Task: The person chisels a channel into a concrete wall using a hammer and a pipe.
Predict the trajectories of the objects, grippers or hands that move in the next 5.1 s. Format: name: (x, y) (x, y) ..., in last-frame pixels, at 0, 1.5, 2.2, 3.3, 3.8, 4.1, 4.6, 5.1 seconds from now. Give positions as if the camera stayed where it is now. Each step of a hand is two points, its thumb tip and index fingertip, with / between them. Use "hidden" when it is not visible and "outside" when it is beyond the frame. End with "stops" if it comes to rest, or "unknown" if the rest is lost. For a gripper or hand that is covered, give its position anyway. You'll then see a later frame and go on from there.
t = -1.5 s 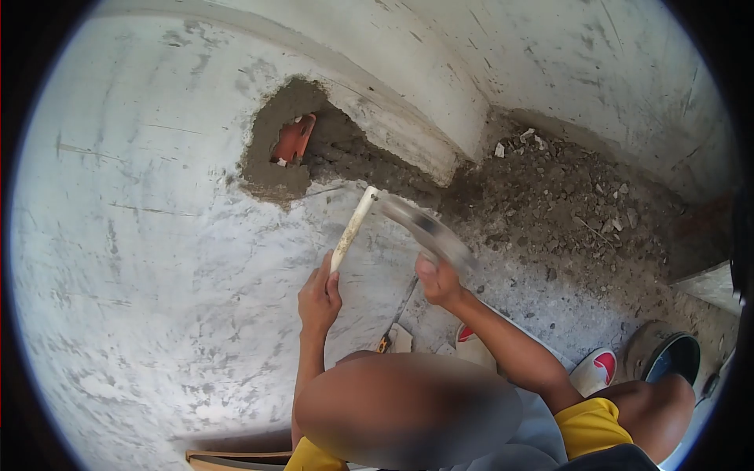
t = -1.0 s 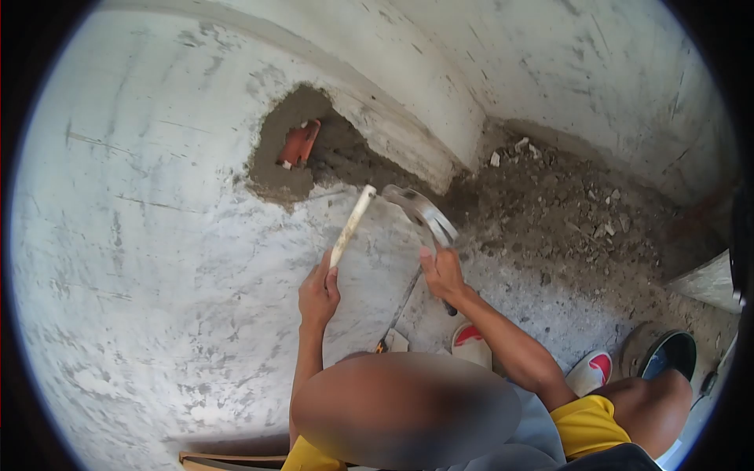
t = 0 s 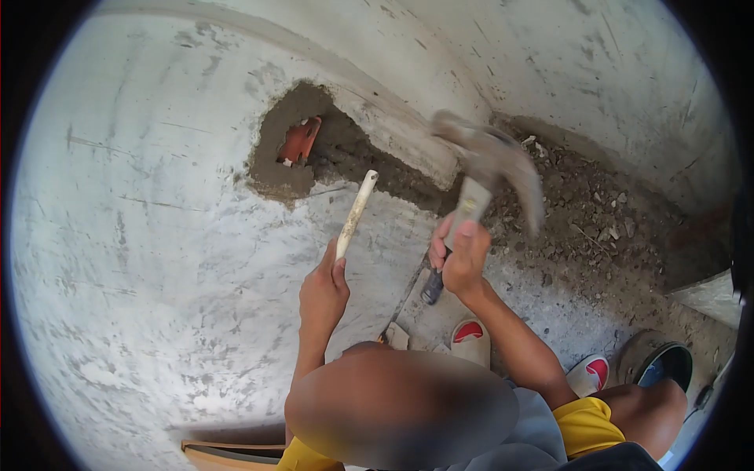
claw hammer with grey and blue handle: (464, 217) (444, 231) (435, 223) (430, 186) (431, 198) (423, 197) (420, 205) (431, 202)
short white pipe with nail: (352, 221) (360, 222) (345, 223) (324, 199) (327, 200) (326, 201) (328, 202) (328, 213)
left hand: (341, 265)/(336, 242) (343, 263)/(340, 240) (327, 267)/(323, 243) (293, 225)/(300, 212) (294, 227)/(301, 210) (295, 230)/(302, 213) (298, 234)/(304, 219) (308, 249)/(310, 231)
right hand: (457, 223)/(438, 244) (432, 222)/(436, 236) (427, 218)/(424, 230) (419, 188)/(427, 179) (419, 195)/(431, 192) (421, 190)/(430, 193) (417, 200)/(426, 200) (419, 199)/(428, 205)

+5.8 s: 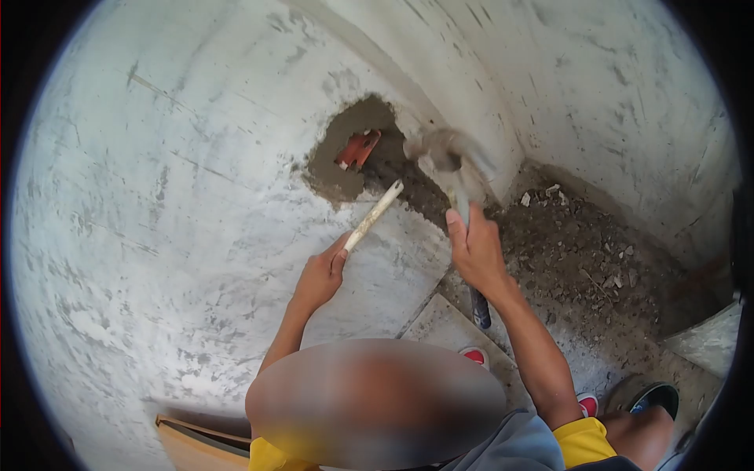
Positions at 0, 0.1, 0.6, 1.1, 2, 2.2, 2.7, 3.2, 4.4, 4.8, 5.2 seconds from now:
claw hammer with grey and blue handle: (463, 214) (474, 207) (475, 210) (470, 220) (475, 201) (500, 207) (478, 231) (476, 221) (510, 244) (553, 325) (550, 328)
short white pipe with nail: (369, 220) (369, 221) (369, 220) (372, 220) (416, 190) (403, 186) (411, 273) (373, 222) (376, 220) (485, 250) (494, 269)
left hand: (344, 250)/(350, 232) (344, 251)/(350, 234) (344, 249)/(348, 233) (347, 249)/(351, 232) (406, 202)/(406, 188) (377, 218)/(382, 200) (391, 307)/(388, 283) (352, 259)/(353, 238) (357, 258)/(356, 230) (453, 275)/(459, 255) (534, 220)/(549, 179)
right hand: (450, 214)/(459, 210) (451, 215)/(460, 208) (460, 207)/(468, 204) (460, 218)/(466, 222) (455, 201)/(466, 206) (479, 202)/(489, 207) (446, 236)/(467, 231) (471, 198)/(465, 218) (503, 246)/(508, 246) (540, 326)/(542, 322) (638, 216)/(648, 135)

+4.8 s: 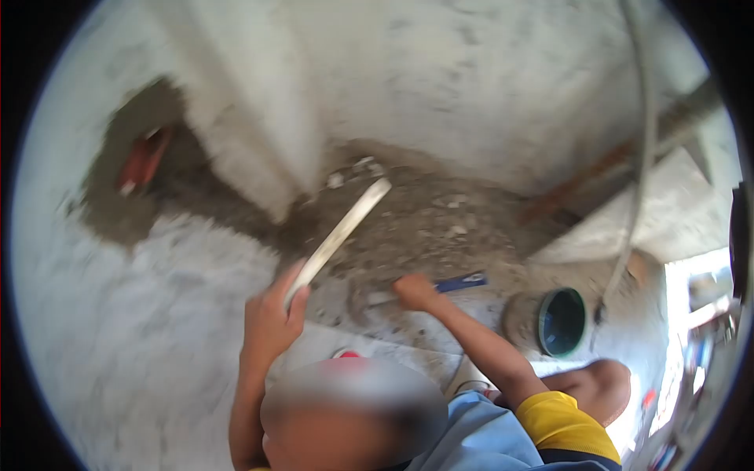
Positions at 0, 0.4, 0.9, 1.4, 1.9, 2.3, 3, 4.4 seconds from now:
claw hammer with grey and blue handle: (415, 292) (460, 296) hidden hidden hidden hidden hidden (409, 298)
short white pipe with nail: (330, 244) (360, 261) hidden hidden hidden hidden hidden (325, 269)
left hand: (302, 288)/(299, 262) (392, 189)/(405, 138) outside (490, 25)/outside (494, 39)/(503, 8) (449, 10)/(438, 18) (454, 13)/(451, 6) (316, 304)/(309, 294)
right hand: (401, 299)/(400, 294) (511, 159)/(518, 84) (555, 9)/outside (541, 46)/(573, 14) (535, 96)/(541, 23) (518, 114)/(517, 77) (502, 134)/(493, 95) (415, 307)/(414, 293)

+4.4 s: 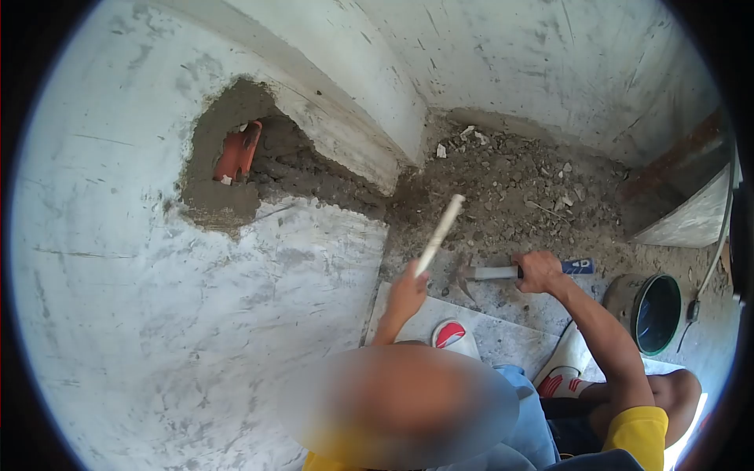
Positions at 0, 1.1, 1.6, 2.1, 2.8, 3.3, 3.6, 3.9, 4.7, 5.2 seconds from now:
claw hammer with grey and blue handle: (518, 272) (386, 188) (375, 195) (373, 199) (410, 186) (417, 177) (394, 180) (378, 191) (415, 184) (405, 185)
short white pipe with nail: (436, 240) (265, 231) (268, 233) (269, 233) (272, 231) (275, 234) (278, 235) (280, 235) (355, 263) (290, 224)
left hand: (425, 275)/(419, 266) (260, 272)/(254, 253) (252, 279)/(249, 257) (256, 277)/(251, 256) (256, 274)/(253, 252) (263, 278)/(258, 256) (269, 282)/(263, 259) (272, 287)/(263, 262) (351, 318)/(339, 290) (280, 279)/(274, 250)
right hand: (523, 283)/(523, 268) (404, 189)/(409, 181) (378, 204)/(386, 193) (372, 204)/(386, 193) (408, 191)/(413, 179) (400, 187)/(408, 177) (388, 190)/(402, 187) (378, 198)/(395, 196) (391, 209)/(416, 198) (414, 171)/(408, 199)

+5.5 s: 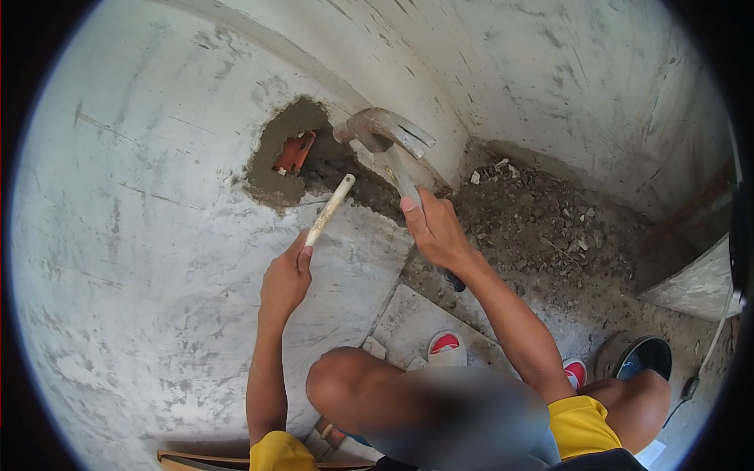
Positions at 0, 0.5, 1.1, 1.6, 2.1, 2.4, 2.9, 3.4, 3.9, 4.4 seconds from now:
claw hammer with grey and blue handle: (412, 198) (399, 217) (410, 187) (401, 207) (396, 206) (401, 205) (432, 201) (403, 213) (400, 239) (412, 244)
short white pipe with nail: (325, 214) (327, 220) (328, 206) (325, 215) (327, 216) (328, 220) (379, 259) (348, 258) (329, 241) (327, 241)
left hand: (306, 249)/(306, 230) (310, 252)/(310, 232) (306, 237)/(308, 219) (304, 248)/(306, 232) (305, 251)/(309, 232) (308, 254)/(309, 235) (356, 292)/(355, 274) (338, 292)/(332, 274) (318, 278)/(312, 260) (317, 278)/(311, 259)
right hand: (403, 199)/(412, 207) (394, 223)/(408, 222) (398, 197)/(412, 193) (397, 206)/(409, 209) (394, 214)/(406, 216) (389, 210)/(400, 208) (402, 212)/(424, 210) (384, 227)/(396, 228) (385, 249)/(390, 243) (396, 255)/(400, 255)

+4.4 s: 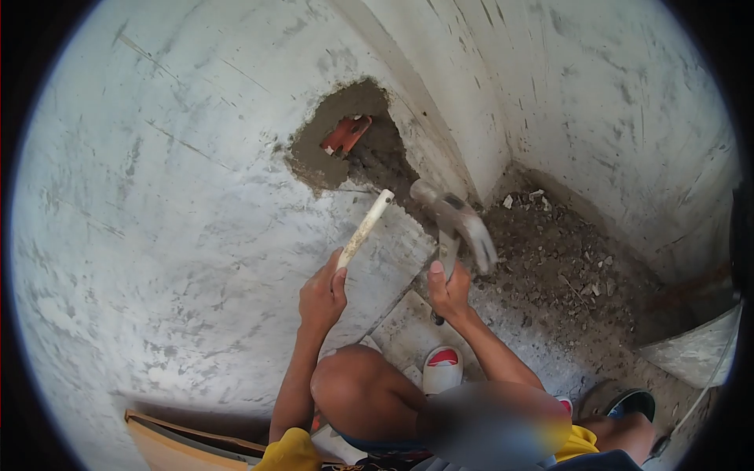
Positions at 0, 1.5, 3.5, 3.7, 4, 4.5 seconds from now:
claw hammer with grey and blue handle: (447, 257) (448, 254) hidden hidden (524, 373) (524, 373)
short white pipe with nail: (360, 234) (366, 226) hidden hidden (497, 149) (594, 20)

